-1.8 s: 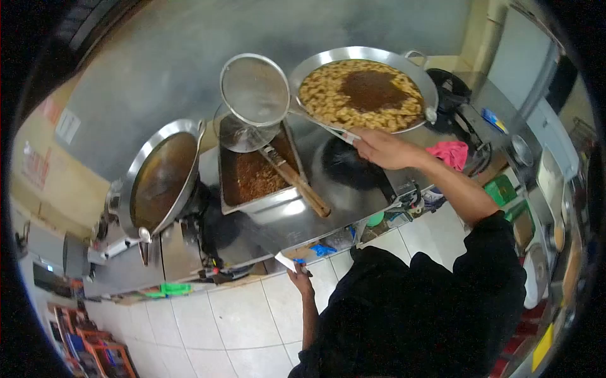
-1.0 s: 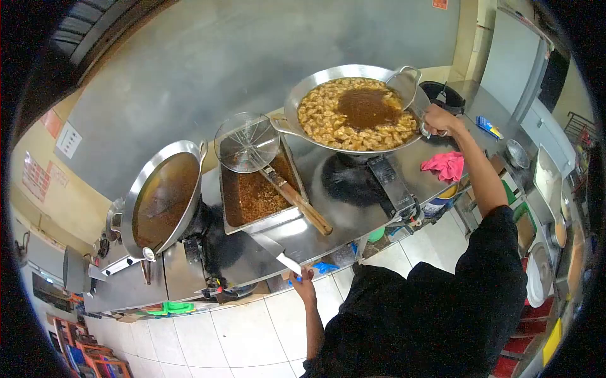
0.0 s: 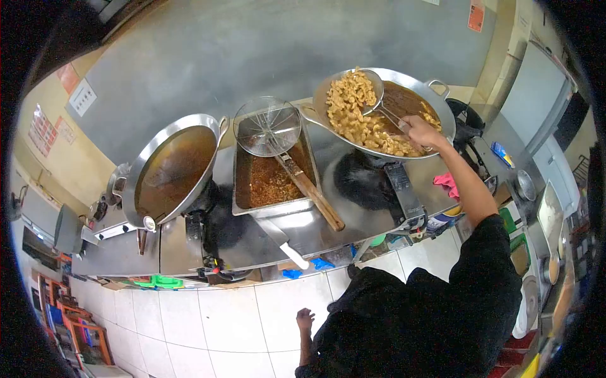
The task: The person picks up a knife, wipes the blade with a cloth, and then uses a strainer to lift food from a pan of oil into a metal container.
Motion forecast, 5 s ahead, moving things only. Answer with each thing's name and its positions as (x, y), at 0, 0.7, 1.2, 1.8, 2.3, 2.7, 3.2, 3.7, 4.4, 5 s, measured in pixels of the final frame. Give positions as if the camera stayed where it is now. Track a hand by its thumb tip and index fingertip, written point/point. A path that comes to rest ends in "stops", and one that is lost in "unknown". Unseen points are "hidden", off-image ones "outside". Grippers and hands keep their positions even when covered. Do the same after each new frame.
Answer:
fine mesh strainer with metal handle: (360, 93) (387, 96) (373, 108) (441, 110) (419, 117) (404, 125) (383, 118) (386, 99) (436, 83) (390, 103)
left hand: (305, 308)/(306, 306) (314, 318)/(314, 316) (310, 311)/(310, 309) (318, 320)/(319, 318) (307, 311)/(308, 310) (318, 314)/(317, 312) (314, 314)/(314, 312) (317, 316)/(316, 314) (315, 312)/(315, 310) (313, 314)/(313, 312)
right hand: (404, 126)/(405, 131) (476, 144)/(467, 134) (445, 151)/(439, 145) (483, 131)/(486, 134) (476, 144)/(473, 148) (455, 157)/(454, 163) (441, 151)/(442, 156) (435, 139)/(431, 133) (467, 127)/(466, 121) (421, 123)/(423, 129)

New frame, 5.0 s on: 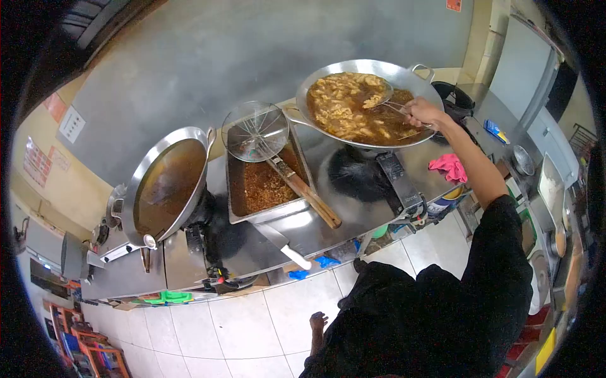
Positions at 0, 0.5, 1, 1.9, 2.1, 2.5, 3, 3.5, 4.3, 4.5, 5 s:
fine mesh strainer with metal handle: (372, 94) (342, 87) (343, 93) (362, 103) (357, 101) (404, 78) (387, 115) (385, 104) (404, 93) (414, 69) (418, 67)
left hand: (322, 312)/(322, 311) (325, 317)/(326, 316) (323, 313)/(325, 312) (326, 311)/(326, 309) (324, 310)/(324, 308) (330, 320)/(330, 319) (325, 309)/(325, 307) (331, 319)/(333, 317) (325, 311)/(326, 309) (328, 318)/(329, 317) (361, 266)/(358, 260)
right hand: (406, 110)/(408, 116) (383, 112)/(388, 119) (413, 129)/(411, 124) (439, 154)/(433, 146) (435, 148)/(429, 138) (461, 125)/(455, 112) (438, 140)/(436, 146) (463, 130)/(456, 122) (475, 133)/(469, 126) (477, 116)/(472, 109) (472, 111)/(469, 103)

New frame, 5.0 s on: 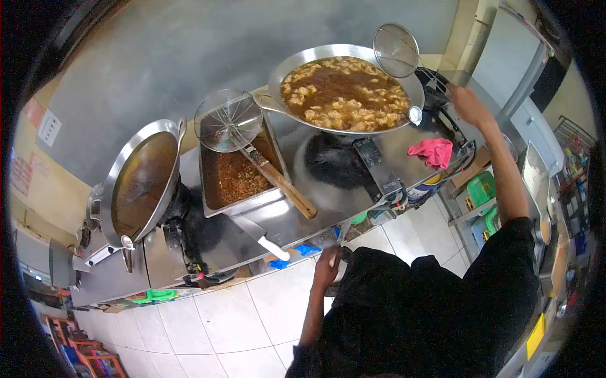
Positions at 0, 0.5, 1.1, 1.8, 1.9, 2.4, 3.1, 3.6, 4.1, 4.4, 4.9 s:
fine mesh strainer with metal handle: (397, 51) (399, 56) (374, 68) (371, 61) (370, 56) (395, 99) (357, 79) (361, 41) (413, 78) (386, 81) (354, 85)
left hand: (340, 256)/(336, 249) (439, 138)/(430, 117) (442, 126)/(429, 105) (370, 275)/(365, 275) (370, 300)/(368, 301) (384, 307)/(384, 307) (385, 312)/(381, 312) (383, 303)/(381, 302) (380, 307)/(377, 307) (381, 309)/(378, 308) (387, 306)/(384, 306)
right hand: (454, 97)/(452, 89) (447, 90)/(443, 86) (413, 83)/(413, 89) (443, 85)/(432, 78) (448, 82)/(437, 73) (444, 104)/(439, 105) (405, 91)/(404, 94) (430, 70)/(425, 66) (441, 91)/(440, 94) (421, 93)/(418, 97) (399, 98)/(398, 102)

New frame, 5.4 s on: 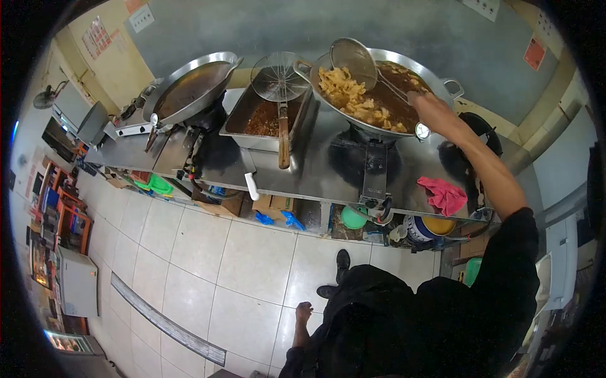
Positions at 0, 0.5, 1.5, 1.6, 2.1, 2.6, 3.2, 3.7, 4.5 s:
fine mesh strainer with metal handle: (354, 65) (428, 64) (350, 68) (358, 67) (387, 64) (414, 81) (374, 103) (377, 84) (375, 77)
right hand: (423, 109)/(419, 104) (460, 102)/(458, 99) (396, 97)/(396, 103) (408, 100)/(408, 101) (465, 116)/(460, 105) (461, 124)/(459, 119) (425, 122)/(418, 122) (421, 113)/(416, 114) (441, 118)/(436, 111)

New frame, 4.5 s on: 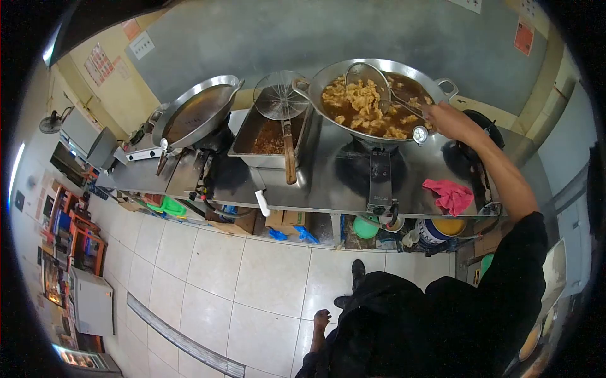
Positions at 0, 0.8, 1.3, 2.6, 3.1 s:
fine mesh strainer with metal handle: (367, 89) (383, 109) (351, 92) (263, 63) (271, 107)
left hand: (329, 311)/(329, 310) (327, 314)/(325, 310) (326, 313)/(329, 314) (322, 313)/(324, 313) (351, 351)/(350, 350)
right hand: (433, 120)/(429, 113) (426, 128)/(426, 134) (384, 105)/(378, 104) (306, 111)/(303, 107) (269, 136)/(276, 135)

